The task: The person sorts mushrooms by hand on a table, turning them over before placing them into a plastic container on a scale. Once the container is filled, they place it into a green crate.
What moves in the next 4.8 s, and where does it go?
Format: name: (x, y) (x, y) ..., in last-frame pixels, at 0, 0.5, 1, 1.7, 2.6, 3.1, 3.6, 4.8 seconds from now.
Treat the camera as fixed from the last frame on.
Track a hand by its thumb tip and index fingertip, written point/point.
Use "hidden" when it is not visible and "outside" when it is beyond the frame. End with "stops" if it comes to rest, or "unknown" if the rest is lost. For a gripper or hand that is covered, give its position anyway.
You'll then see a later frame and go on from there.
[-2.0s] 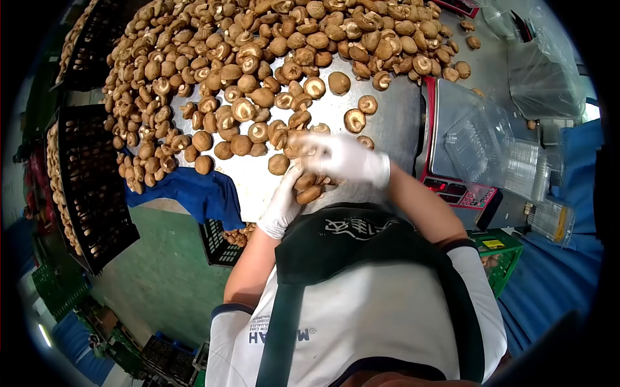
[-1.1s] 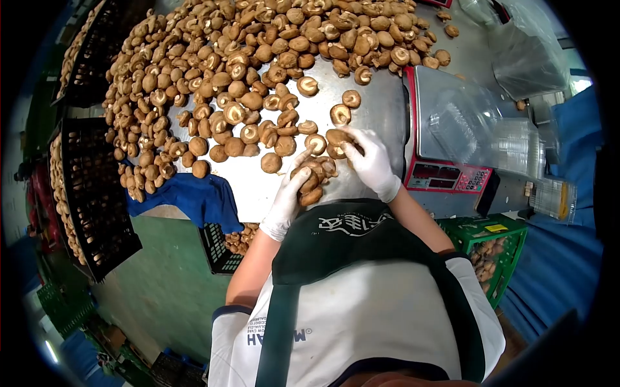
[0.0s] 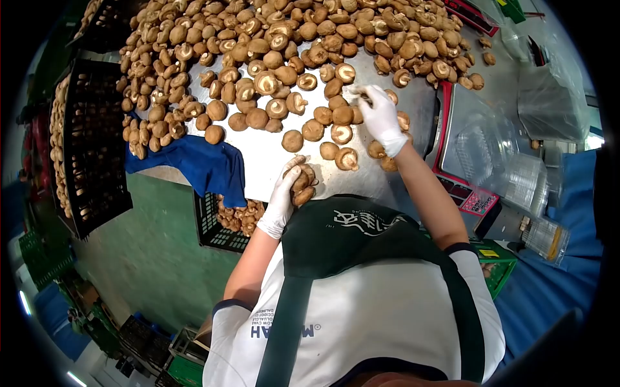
handful of brown mushrooms: (302, 184) (304, 184) (302, 189) (292, 188) (275, 144) (348, 167) (296, 195) (297, 182)
brown shiitake mushroom: hidden (349, 88) (336, 103) (321, 118) hidden hidden hidden hidden
left hand: (297, 167)/(303, 159) (296, 166)/(306, 157) (293, 171)/(304, 164) (277, 171)/(292, 163) (277, 169)/(280, 156) (337, 193)/(332, 166) (301, 208)/(289, 189) (306, 194)/(291, 169)
right hand: (358, 101)/(354, 93) (357, 78)/(350, 79) (345, 114)/(344, 100) (331, 105)/(310, 103) (279, 116)/(261, 105) (314, 69)/(300, 72) (256, 127)/(254, 110) (308, 192)/(300, 162)

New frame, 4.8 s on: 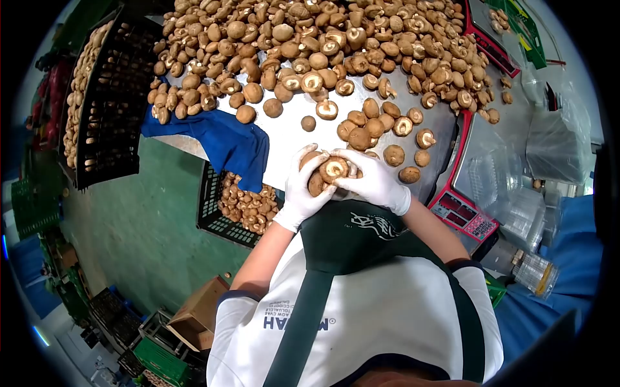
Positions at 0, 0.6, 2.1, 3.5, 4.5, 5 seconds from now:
handful of brown mushrooms: (325, 172) (517, 198) (492, 177) stops
handful of brown mushrooms: hidden hidden hidden (321, 145) (318, 174) (311, 156)
brown shiitake mushroom: hidden hidden (362, 85) (350, 107) hidden hidden
left hand: (333, 185)/(325, 156) (515, 213)/(531, 174) (304, 142)/(305, 126) (307, 144)/(319, 136) (322, 168)/(323, 169) (307, 145)/(313, 139)
right hand: (338, 181)/(335, 152) (514, 202)/(527, 190) (366, 81)/(362, 69) (356, 102)/(350, 96) (320, 74)/(314, 63) (330, 71)/(325, 62)

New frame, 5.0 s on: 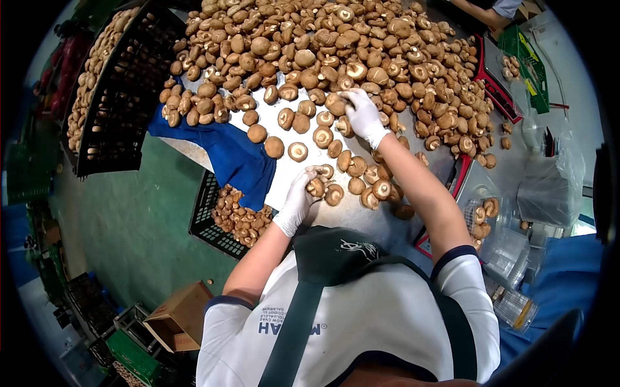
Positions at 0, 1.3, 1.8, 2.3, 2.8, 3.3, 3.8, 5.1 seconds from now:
handful of brown mushrooms: (316, 186) (294, 190) (301, 191) (295, 200) (290, 197) (300, 191) (305, 200) (294, 198)
brown shiitake mushroom: (336, 104) (296, 164) hidden hidden hidden hidden hidden hidden
brown shiitake mushroom: hidden hidden hidden hidden (296, 129) (341, 141) (334, 150) (355, 139)
left hand: (314, 175)/(320, 169) (287, 169)/(303, 167) (296, 174)/(304, 167) (283, 185)/(300, 183) (276, 182)/(295, 180) (291, 172)/(308, 168) (302, 177)/(320, 171) (285, 180)/(305, 178)
right hand: (346, 105)/(343, 95) (306, 163)/(304, 156) (316, 97)/(316, 86) (260, 145)/(259, 132) (297, 125)/(292, 119) (355, 132)/(337, 132) (345, 144)/(336, 136) (376, 130)/(343, 134)

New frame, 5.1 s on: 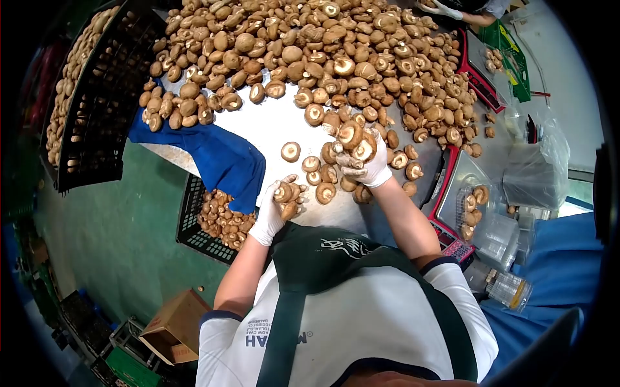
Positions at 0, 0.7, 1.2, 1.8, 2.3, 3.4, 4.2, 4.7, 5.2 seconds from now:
handful of brown mushrooms: (472, 211) (472, 211) (472, 211) (472, 211) (472, 211) (472, 211) (472, 211) (474, 226) (469, 219)
handful of brown mushrooms: (288, 198) (297, 193) (291, 197) (287, 195) (286, 195) (287, 193) (475, 183) (477, 200) (478, 201)
handful of brown mushrooms: hidden hidden hidden (305, 81) (294, 100) (351, 115) (488, 227) (480, 227) (477, 225)
brown shiitake mushroom: (350, 134) (320, 128) hidden hidden hidden hidden hidden hidden hidden
left hand: (277, 180)/(297, 177) (296, 180)/(302, 178) (286, 183)/(295, 182) (281, 177)/(293, 177) (281, 177)/(293, 178) (285, 176)/(297, 177) (504, 199)/(502, 190) (481, 221)/(500, 200) (420, 175)/(427, 160)
right hand: (371, 125)/(339, 130) (316, 137)/(318, 125) (253, 111)/(253, 104) (298, 83)/(301, 75) (290, 103)/(286, 90) (369, 93)/(343, 93) (508, 239)/(512, 225) (494, 247)/(502, 240) (479, 265)/(483, 258)

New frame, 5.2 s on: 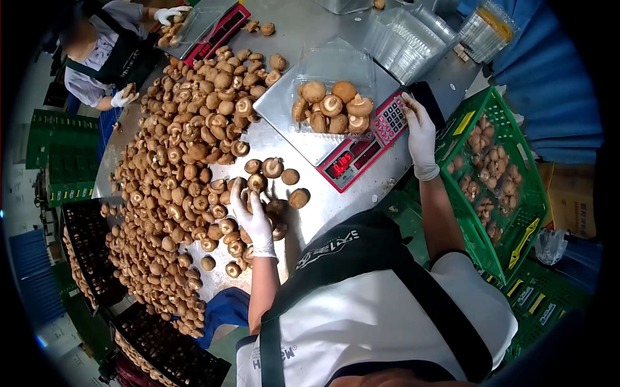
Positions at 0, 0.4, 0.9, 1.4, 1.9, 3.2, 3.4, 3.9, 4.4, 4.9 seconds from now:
clear plastic clamshell container: (331, 106) (331, 106) (326, 108) (323, 112) (323, 113) (514, 188) (519, 179) hidden hidden hidden
clear plastic clamshell container: hidden hidden hidden hidden hidden hidden hidden (398, 41) (422, 3) (320, 116)
handful of brown mushrooms: (332, 118) (332, 118) (328, 118) (325, 122) (325, 123) (512, 190) (519, 179) hidden hidden hidden
handful of brown mushrooms: (309, 102) (309, 102) (305, 108) (302, 115) (303, 116) (517, 181) hidden hidden hidden hidden
handful of brown mushrooms: (350, 99) (350, 99) (339, 91) (333, 94) (331, 93) (519, 179) (521, 169) hidden hidden hidden
left hand: (253, 192)/(239, 180) (277, 177)/(270, 160) (293, 138)/(296, 134) (305, 152)/(299, 145) (235, 178)/(233, 168) (320, 213)/(311, 191) (305, 227)/(297, 209) (281, 265)/(274, 256) (236, 262)/(229, 258) (210, 245)/(201, 246)
right hand: (409, 109)/(405, 95) (389, 80)/(384, 72) (375, 101)/(369, 92) (374, 111)/(372, 92) (423, 136)/(422, 125) (506, 199)/(514, 204) (514, 172)/(526, 175) (409, 43)/(410, 42) (434, 36)/(429, 29) (283, 187)/(266, 186)

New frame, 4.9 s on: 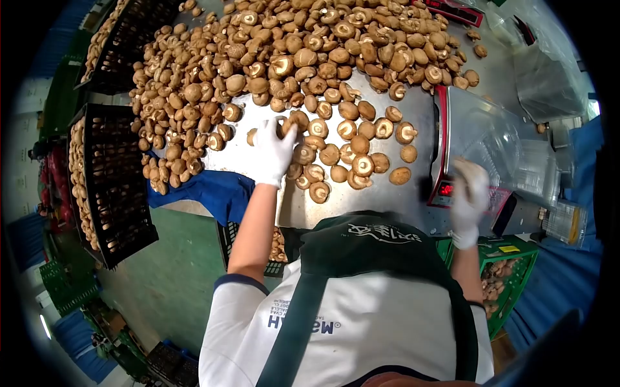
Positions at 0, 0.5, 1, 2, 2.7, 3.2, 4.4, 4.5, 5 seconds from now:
handful of brown mushrooms: hidden (295, 154) (311, 153) (313, 168) (322, 179) (313, 175) (304, 174) (305, 168) (292, 175)
brown shiitake mushroom: hidden hidden hidden hidden hidden (306, 101) (298, 97) (305, 108) (291, 85)
left hand: (294, 129)/(282, 120) (300, 152)/(290, 135) (322, 160)/(311, 144) (294, 156)/(318, 152) (307, 165)/(323, 159) (297, 161)/(312, 153) (286, 162)/(301, 152) (284, 155)/(301, 144) (268, 163)/(290, 155)
right hand: (457, 175)/(455, 163) (328, 134)/(329, 120) (321, 109)/(320, 101) (344, 108)/(341, 93) (337, 103)/(338, 99) (310, 114)/(303, 90) (302, 103)/(298, 80) (311, 115)/(306, 87) (293, 92)/(289, 76)

